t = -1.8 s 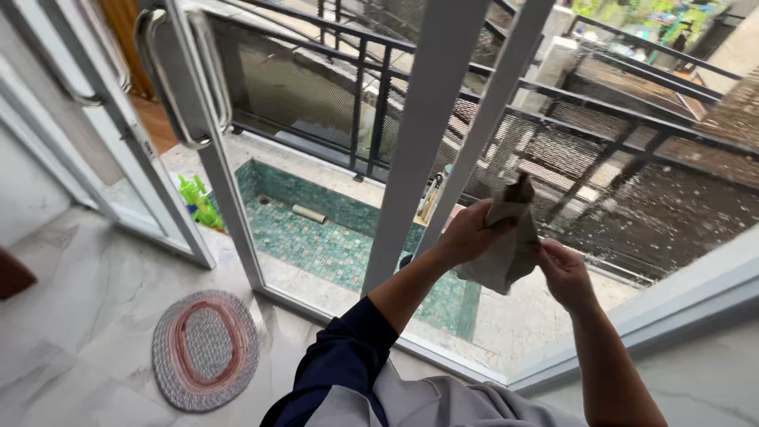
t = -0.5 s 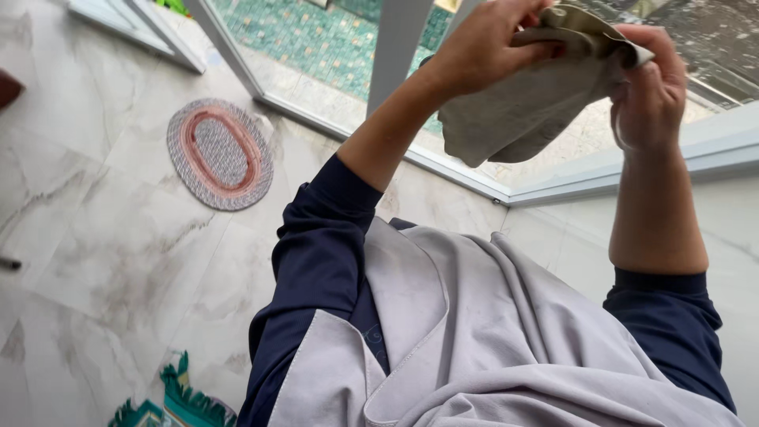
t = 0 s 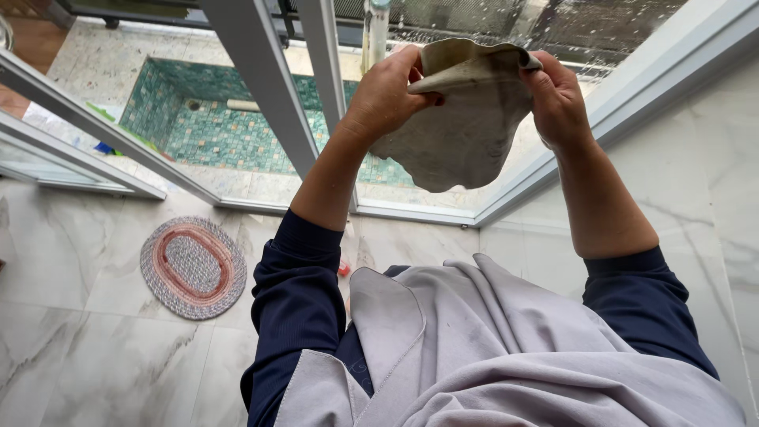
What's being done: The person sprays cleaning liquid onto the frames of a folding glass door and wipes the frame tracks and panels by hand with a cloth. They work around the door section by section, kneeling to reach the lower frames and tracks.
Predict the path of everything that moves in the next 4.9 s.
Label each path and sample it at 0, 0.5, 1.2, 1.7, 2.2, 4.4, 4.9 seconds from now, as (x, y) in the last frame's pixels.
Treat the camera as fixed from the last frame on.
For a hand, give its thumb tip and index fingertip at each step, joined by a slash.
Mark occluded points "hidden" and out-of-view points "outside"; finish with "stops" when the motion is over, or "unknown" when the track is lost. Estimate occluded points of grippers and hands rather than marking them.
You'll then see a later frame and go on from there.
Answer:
beige cleaning cloth: (463, 116) (475, 106) outside outside hidden hidden hidden
left hand: (444, 102)/(423, 73) outside outside outside outside unknown
right hand: (529, 69)/(514, 69) (513, 69)/(494, 60) outside outside outside unknown

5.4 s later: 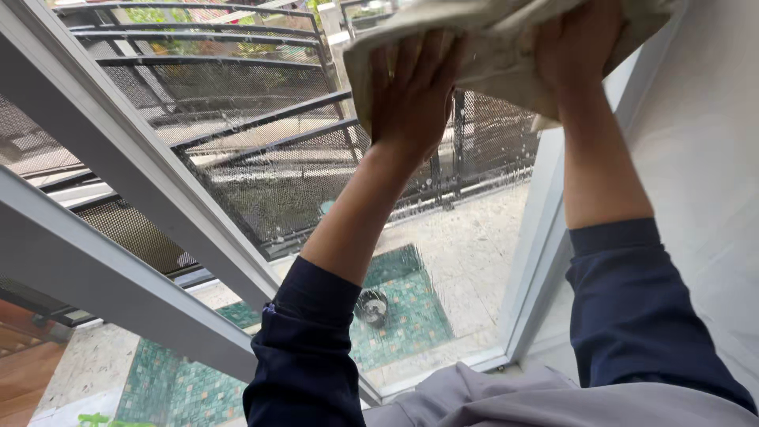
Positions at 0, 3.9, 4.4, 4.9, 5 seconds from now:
beige cleaning cloth: (498, 50) (278, 95) (432, 122) (538, 140) (520, 202)
left hand: (453, 86)/(460, 36) (317, 94)/(249, 58) unknown

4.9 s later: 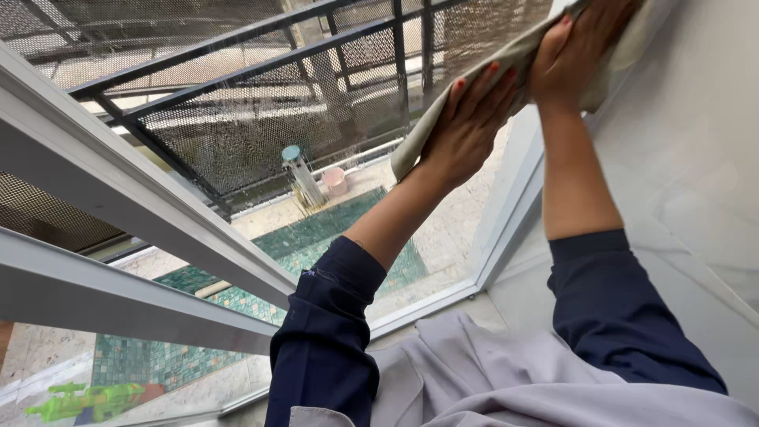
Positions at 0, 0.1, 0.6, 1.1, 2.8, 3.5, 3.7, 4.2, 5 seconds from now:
beige cleaning cloth: (519, 65) (496, 135) (459, 249) (545, 80) (303, 1) (306, 251) (321, 242) (283, 194) (285, 77)
left hand: (486, 124)/(514, 84) (469, 180)/(489, 148) (473, 175)/(469, 163) (528, 56)/(531, 28) (121, 137)/(67, 99) (278, 240)/(258, 223) (226, 228)/(226, 212) (169, 186)/(158, 168) (332, 164)/(264, 135)

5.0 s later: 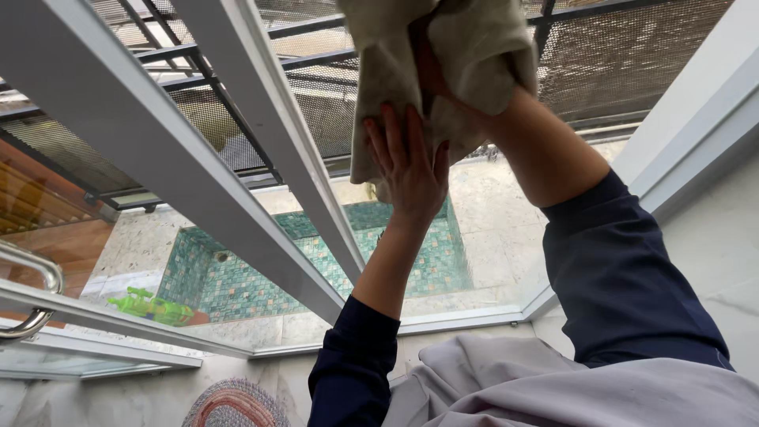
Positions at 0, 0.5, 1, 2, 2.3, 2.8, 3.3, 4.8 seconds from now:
beige cleaning cloth: (439, 71) (669, 112) (531, 121) (627, 200) (599, 253) (357, 275) (474, 260) (512, 312)
left hand: (447, 142)/(410, 109) (544, 155)/(587, 122) (445, 212)/(450, 189) (534, 257)/(552, 230) (498, 303)/(511, 273) (376, 320)/(365, 324) (433, 287)/(408, 280) (474, 302)/(477, 295)
right hand: (404, 29)/outside (685, 61)/(729, 35) (469, 123)/(483, 96) unknown

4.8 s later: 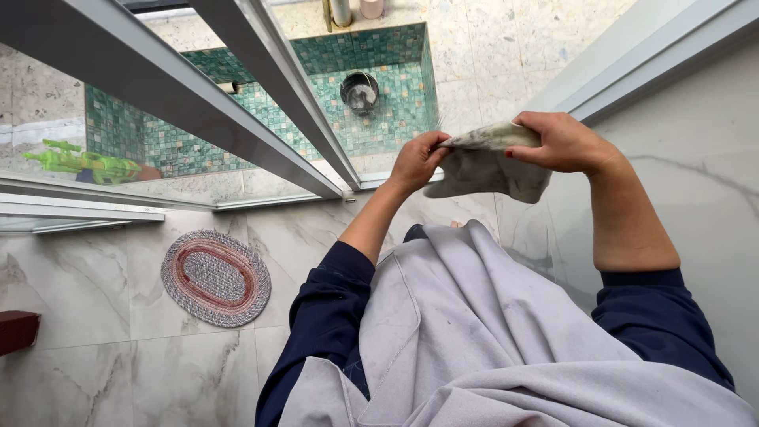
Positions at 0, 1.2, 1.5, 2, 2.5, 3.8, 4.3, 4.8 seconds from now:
beige cleaning cloth: (489, 160) (432, 110) (479, 49) (492, 100) (573, 37) outside outside outside
left hand: (450, 150)/(454, 143) (415, 121)/(408, 94) (452, 83)/(428, 53) (472, 115)/(484, 91) (461, 73)/(458, 42) (386, 4)/outside outside outside
right hand: (509, 151)/(516, 138) (436, 102)/(482, 71) (479, 52)/(550, 24) (513, 83)/(574, 71) (556, 18)/(628, 5) outside unknown

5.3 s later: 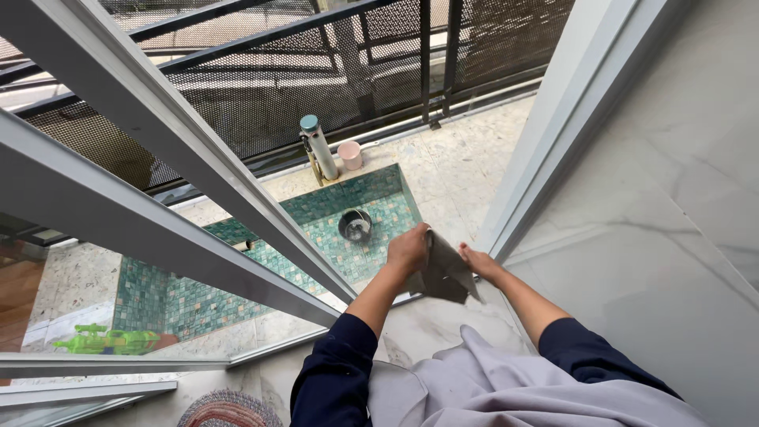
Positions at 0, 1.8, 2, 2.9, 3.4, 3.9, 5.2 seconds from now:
beige cleaning cloth: (442, 269) (264, 55) (329, 172) (413, 118) (447, 96) (330, 146) (378, 229)
left hand: (428, 233)/(431, 227) (264, 225)/(228, 214) (317, 225)/(284, 211) (288, 225)/(244, 230) (290, 221)/(251, 220) (291, 228)/(257, 214) (296, 255)/(261, 255)
right hand: (452, 241)/(448, 246) (209, 66)/(182, 28) (288, 193)/(271, 183) unknown

